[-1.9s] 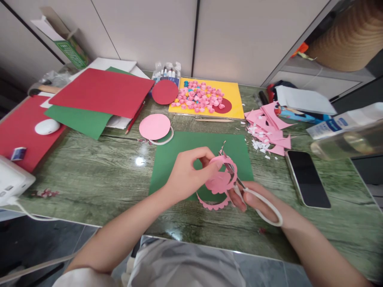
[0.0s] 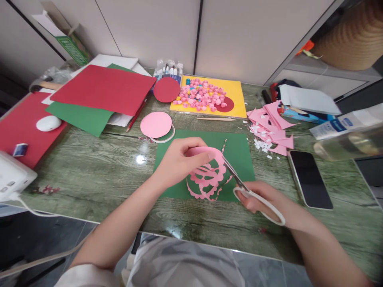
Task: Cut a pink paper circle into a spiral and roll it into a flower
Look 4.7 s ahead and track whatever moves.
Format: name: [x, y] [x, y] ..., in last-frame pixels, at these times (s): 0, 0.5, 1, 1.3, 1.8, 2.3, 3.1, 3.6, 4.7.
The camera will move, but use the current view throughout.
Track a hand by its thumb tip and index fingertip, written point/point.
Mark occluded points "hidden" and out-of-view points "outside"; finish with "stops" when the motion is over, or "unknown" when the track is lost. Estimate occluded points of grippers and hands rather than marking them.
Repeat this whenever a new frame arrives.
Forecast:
pink scalloped paper spiral: [208, 170] [207, 173] [202, 175] [200, 177] [197, 187] [199, 185] [220, 179] [220, 178] [215, 175]
white-handled scissors: [247, 191] [248, 195] [247, 200] [247, 204] [247, 209] [248, 204] [250, 191] [248, 190] [245, 189]
left hand: [215, 154]/[205, 162] [215, 162]/[208, 168] [211, 169]/[204, 174] [206, 178]/[203, 181] [205, 187]/[198, 191] [206, 180]/[206, 185] [227, 164]/[218, 171] [221, 163]/[214, 170] [223, 157]/[211, 166]
right hand: [250, 204]/[254, 206] [250, 206]/[255, 208] [248, 213]/[257, 214] [242, 222]/[259, 218] [243, 227]/[258, 223] [244, 223]/[260, 217] [254, 197]/[247, 207] [250, 195]/[247, 208] [246, 194]/[248, 206]

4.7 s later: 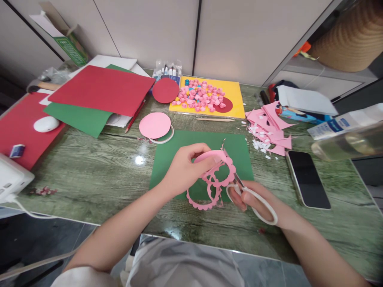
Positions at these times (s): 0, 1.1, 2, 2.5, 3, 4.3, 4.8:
pink scalloped paper spiral: [213, 175] [203, 173] [201, 176] [200, 176] [199, 178] [218, 176] [218, 178]
white-handled scissors: [244, 189] [244, 191] [246, 195] [246, 198] [246, 201] [247, 191] [246, 191]
left hand: [221, 158]/[209, 167] [211, 159]/[202, 165] [209, 165]/[206, 169] [208, 165]/[205, 170] [204, 171]/[204, 176] [224, 160]/[216, 166] [224, 161]/[215, 168]
right hand: [244, 195]/[246, 206] [241, 204]/[248, 210] [239, 209]/[254, 208] [241, 213]/[256, 211] [239, 219]/[257, 215] [250, 199]/[243, 205] [248, 197]/[245, 206]

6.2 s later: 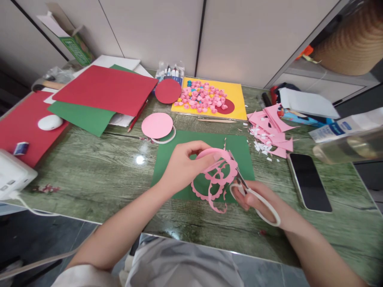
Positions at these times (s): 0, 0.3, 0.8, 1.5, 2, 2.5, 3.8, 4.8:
pink scalloped paper spiral: [215, 171] [211, 169] [207, 170] [204, 174] [201, 179] [198, 186] [218, 175] [219, 175]
white-handled scissors: [247, 190] [247, 190] [246, 192] [246, 197] [245, 203] [245, 208] [248, 192] [246, 191]
left hand: [220, 155]/[216, 160] [217, 153]/[212, 158] [214, 152]/[208, 158] [211, 162]/[207, 169] [206, 171]/[202, 177] [203, 182]/[200, 189] [224, 161]/[216, 169] [225, 162]/[216, 169]
right hand: [246, 196]/[248, 205] [246, 198]/[249, 205] [245, 204]/[250, 207] [243, 210]/[254, 210] [239, 220]/[255, 216] [239, 224]/[256, 223] [249, 198]/[246, 209] [243, 196]/[242, 206]

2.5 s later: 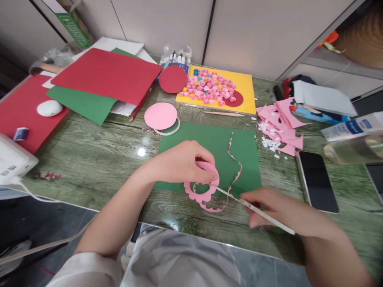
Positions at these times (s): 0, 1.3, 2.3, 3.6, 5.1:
pink scalloped paper spiral: [203, 180] [225, 169] [227, 169] [217, 163] [205, 167]
white-handled scissors: [250, 205] [257, 189] [254, 188] [252, 188] [251, 196]
left hand: [209, 176]/[205, 183] [234, 155]/[223, 164] [235, 157]/[223, 163] [227, 147]/[214, 156] [220, 159]/[213, 165]
right hand: [243, 220]/[261, 220] [259, 195]/[253, 206] [251, 192]/[248, 202] [254, 195]/[255, 202] [244, 209]/[259, 208]

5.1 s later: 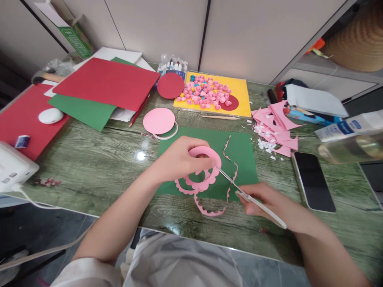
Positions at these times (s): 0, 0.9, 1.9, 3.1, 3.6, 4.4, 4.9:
pink scalloped paper spiral: [202, 170] [205, 166] [228, 176] [214, 169] [209, 169] [207, 170] [206, 171]
white-handled scissors: [248, 197] [250, 194] [254, 191] [251, 191] [249, 192] [247, 193] [247, 195]
left hand: [215, 162]/[210, 168] [218, 155]/[208, 162] [227, 166]/[221, 172] [221, 156]/[210, 165] [218, 157]/[205, 166] [219, 152]/[209, 167] [217, 154]/[206, 169]
right hand: [241, 211]/[256, 209] [248, 206]/[255, 207] [249, 195]/[245, 205] [252, 196]/[252, 206] [248, 199]/[252, 208] [245, 200]/[250, 206] [244, 203]/[252, 207]

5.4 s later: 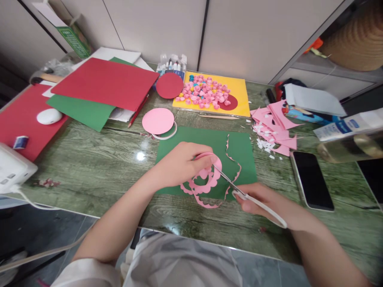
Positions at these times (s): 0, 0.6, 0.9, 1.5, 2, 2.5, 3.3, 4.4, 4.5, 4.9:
pink scalloped paper spiral: [203, 173] [214, 173] [215, 171] [217, 174] [217, 174] [213, 171] [205, 168] [199, 171] stops
white-handled scissors: [246, 195] [249, 189] [251, 189] [249, 188] [248, 187] [248, 187] [247, 189] [247, 195] stops
left hand: [214, 158]/[205, 171] [218, 159]/[212, 173] [219, 157]/[216, 172] [220, 160]/[216, 175] [220, 160]/[215, 176] [217, 155]/[212, 169] [214, 151]/[203, 162] [214, 159]/[205, 169] stops
right hand: [240, 205]/[252, 207] [249, 195]/[248, 204] [251, 194]/[250, 206] [249, 191]/[249, 206] [245, 191]/[249, 205] [246, 191]/[250, 204] [244, 198]/[251, 202] [238, 207]/[254, 207] [239, 208]/[254, 208] [242, 210]/[255, 209]

